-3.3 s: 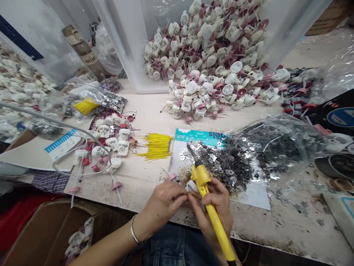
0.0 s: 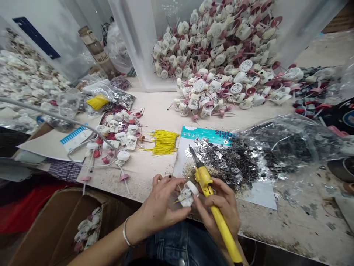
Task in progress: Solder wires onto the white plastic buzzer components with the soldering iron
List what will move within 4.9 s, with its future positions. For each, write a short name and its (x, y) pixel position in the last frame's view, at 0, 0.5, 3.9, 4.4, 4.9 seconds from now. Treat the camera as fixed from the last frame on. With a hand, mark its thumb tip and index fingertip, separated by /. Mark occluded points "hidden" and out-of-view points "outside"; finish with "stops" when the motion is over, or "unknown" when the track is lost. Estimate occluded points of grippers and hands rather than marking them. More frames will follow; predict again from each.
yellow soldering iron: (209, 195) (231, 194) hidden hidden hidden
white buzzer with pink cap: hidden hidden hidden (195, 68) (203, 145)
left hand: (186, 208)/(187, 183) (101, 212)/(102, 207) (202, 74)/(199, 75) (197, 56)/(201, 65) (208, 145)/(214, 146)
right hand: (199, 197)/(203, 205) (218, 193)/(223, 202) unknown

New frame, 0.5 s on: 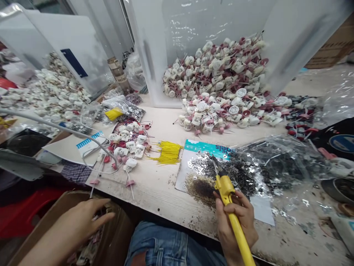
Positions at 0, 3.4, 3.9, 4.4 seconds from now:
white buzzer with pink cap: hidden hidden (199, 93) (204, 156)
left hand: (109, 212)/(109, 208) (205, 96)/(202, 96) (201, 85)/(204, 91) (208, 156)/(214, 157)

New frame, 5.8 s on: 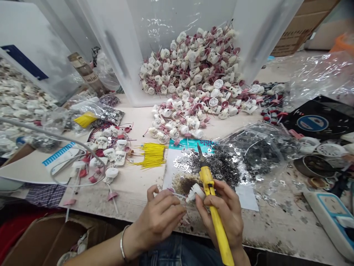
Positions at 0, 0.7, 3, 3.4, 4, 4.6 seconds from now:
yellow soldering iron: (211, 195) (203, 193) hidden hidden (201, 203) (209, 210)
white buzzer with pink cap: (195, 194) (189, 194) (189, 189) (188, 190) (180, 202) (178, 197)
left hand: (185, 214)/(186, 212) (176, 209)/(179, 219) (182, 196)/(183, 200) (186, 201)/(183, 189) (176, 182)/(178, 182) (178, 176)/(178, 179)
right hand: (201, 197)/(203, 202) (196, 192)/(197, 195) unknown

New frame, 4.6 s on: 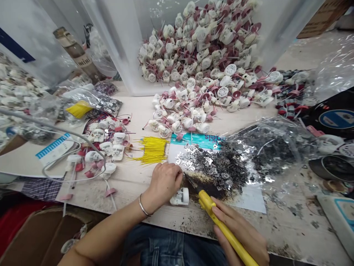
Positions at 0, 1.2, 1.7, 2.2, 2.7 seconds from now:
yellow soldering iron: (213, 214) (200, 200) (226, 207) (236, 212) (234, 216)
short yellow wire: hidden hidden hidden (199, 173) (200, 184)
left hand: (180, 173)/(180, 176) (177, 176)/(176, 180) (160, 154)/(163, 157) (196, 171)/(195, 177) (199, 189)/(196, 191)
right hand: (220, 227)/(213, 210) (192, 202)/(191, 207) (219, 212)/(219, 218) (229, 218)/(231, 229) (230, 222)/(238, 218)

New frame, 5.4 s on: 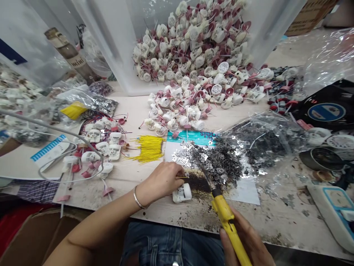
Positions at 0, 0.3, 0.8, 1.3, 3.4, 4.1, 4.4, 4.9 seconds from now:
yellow soldering iron: (226, 216) (208, 199) (208, 190) (197, 192) (208, 213) (191, 199) (191, 197) (216, 210)
white buzzer with pink cap: (182, 194) (187, 194) (186, 189) (180, 190) (178, 189) (153, 200) hidden hidden
left hand: (181, 179)/(182, 180) (192, 193)/(195, 196) (164, 196)/(173, 192) (177, 193)/(182, 195) (171, 195)/(174, 203) (146, 212)/(152, 187) unknown
right hand: (221, 229)/(228, 221) (201, 201)/(203, 212) (195, 189)/(198, 196) (187, 192)/(192, 200) (207, 232)/(205, 228) (184, 202)/(187, 212) (187, 200)/(188, 209) (209, 212)/(210, 226)

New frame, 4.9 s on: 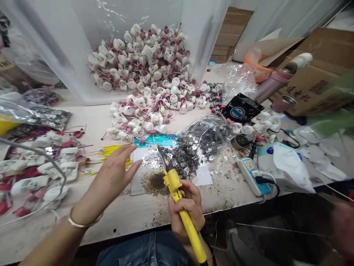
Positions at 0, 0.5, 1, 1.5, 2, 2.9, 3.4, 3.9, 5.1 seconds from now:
yellow soldering iron: (178, 197) (186, 183) (173, 207) (166, 206) (165, 207) (163, 208) (182, 196) (202, 186) (245, 181)
bunch of white and pink buzzers: hidden (219, 177) (219, 177) (219, 177) (238, 181) (279, 162) (189, 160) (158, 159) (184, 166)
left hand: (143, 163)/(140, 153) (187, 196)/(176, 212) (278, 147)/(251, 162) (257, 149)/(246, 153) (217, 185)/(246, 176) (265, 169)/(264, 153) (187, 149)/(196, 140) (162, 150)/(163, 150) (188, 159)/(174, 145)
right hand: (173, 201)/(173, 212) (182, 185)/(184, 183) (233, 180)/(217, 174) (234, 184)/(218, 183) unknown

